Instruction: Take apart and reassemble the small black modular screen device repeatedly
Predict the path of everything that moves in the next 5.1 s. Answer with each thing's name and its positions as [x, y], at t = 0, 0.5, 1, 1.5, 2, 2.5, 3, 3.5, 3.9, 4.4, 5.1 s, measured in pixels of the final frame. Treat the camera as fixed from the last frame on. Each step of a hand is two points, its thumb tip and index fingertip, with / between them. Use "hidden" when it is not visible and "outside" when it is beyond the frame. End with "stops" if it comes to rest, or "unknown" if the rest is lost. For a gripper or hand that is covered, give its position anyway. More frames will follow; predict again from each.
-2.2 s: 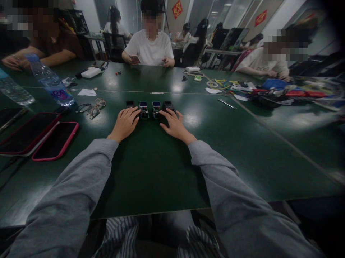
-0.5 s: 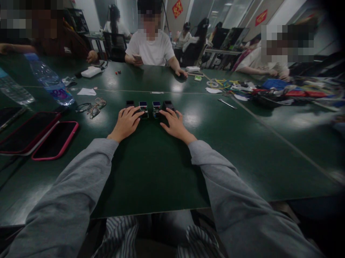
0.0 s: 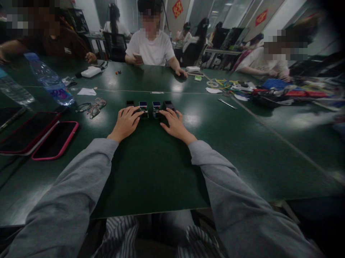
left hand: [139, 119]/[144, 112] [138, 118]/[145, 112] [138, 117]/[144, 112] [130, 111]/[133, 107] [133, 113]/[136, 109] stops
right hand: [163, 124]/[160, 112] [163, 124]/[161, 111] [162, 123]/[161, 111] [173, 113]/[170, 107] [171, 116]/[168, 108] [171, 116]/[169, 108] [170, 116]/[169, 109] stops

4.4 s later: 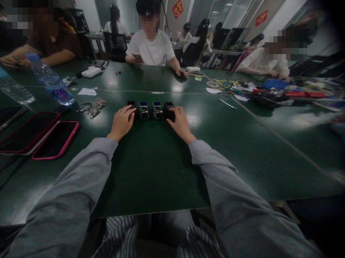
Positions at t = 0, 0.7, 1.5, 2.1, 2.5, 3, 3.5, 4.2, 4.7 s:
right hand: [169, 119]/[169, 110] [169, 118]/[169, 110] [174, 112]/[176, 108] [171, 113]/[174, 109] [176, 109]/[175, 111] [169, 115]/[172, 107] stops

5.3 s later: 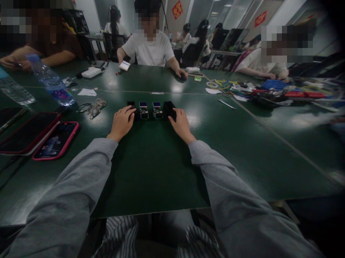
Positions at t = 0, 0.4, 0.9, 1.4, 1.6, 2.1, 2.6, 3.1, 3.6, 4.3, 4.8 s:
black modular device with green circuit board: [170, 110] [170, 110] [170, 110] [170, 110] [171, 110] [171, 111] [170, 110] [170, 110] [170, 110] [171, 112] [215, 130]

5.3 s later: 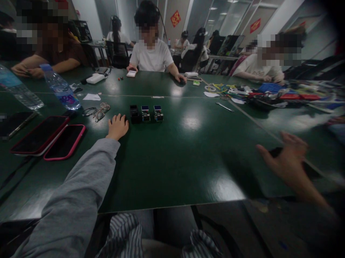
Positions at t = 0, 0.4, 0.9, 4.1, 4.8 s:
black modular device with green circuit board: [295, 162] [295, 162] [295, 162] [295, 162] [254, 144]
right hand: [246, 145]/[264, 125] [159, 127]/[157, 113] [163, 121]/[164, 114] unknown

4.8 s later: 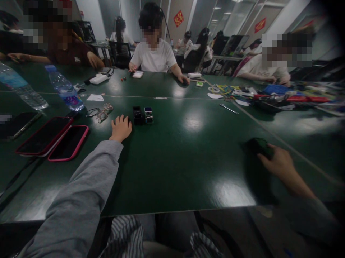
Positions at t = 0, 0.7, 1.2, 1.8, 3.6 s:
black modular device with green circuit board: [261, 149] [149, 140] stops
small silver-edged screen module: [149, 115] [149, 115] [149, 115] [156, 118] [280, 147]
left hand: [130, 122]/[128, 117] [130, 122]/[128, 117] [131, 123]/[128, 117] [131, 122]/[128, 117] [131, 122]/[131, 110]
right hand: [247, 147]/[252, 140] [165, 122]/[164, 120] [157, 126]/[154, 117] [156, 125]/[154, 115] unknown

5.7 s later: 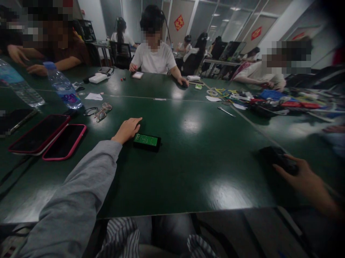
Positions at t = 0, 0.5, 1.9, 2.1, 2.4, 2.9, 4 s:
black modular device with green circuit board: [147, 142] [147, 142] [168, 120] [161, 118] [155, 119] stops
small black screen device: hidden [207, 129] [136, 120] [142, 122] [145, 121] stops
left hand: [140, 125]/[142, 118] [141, 124]/[142, 118] [129, 116]/[131, 113] [137, 117]/[142, 115] [141, 118]/[143, 110] stops

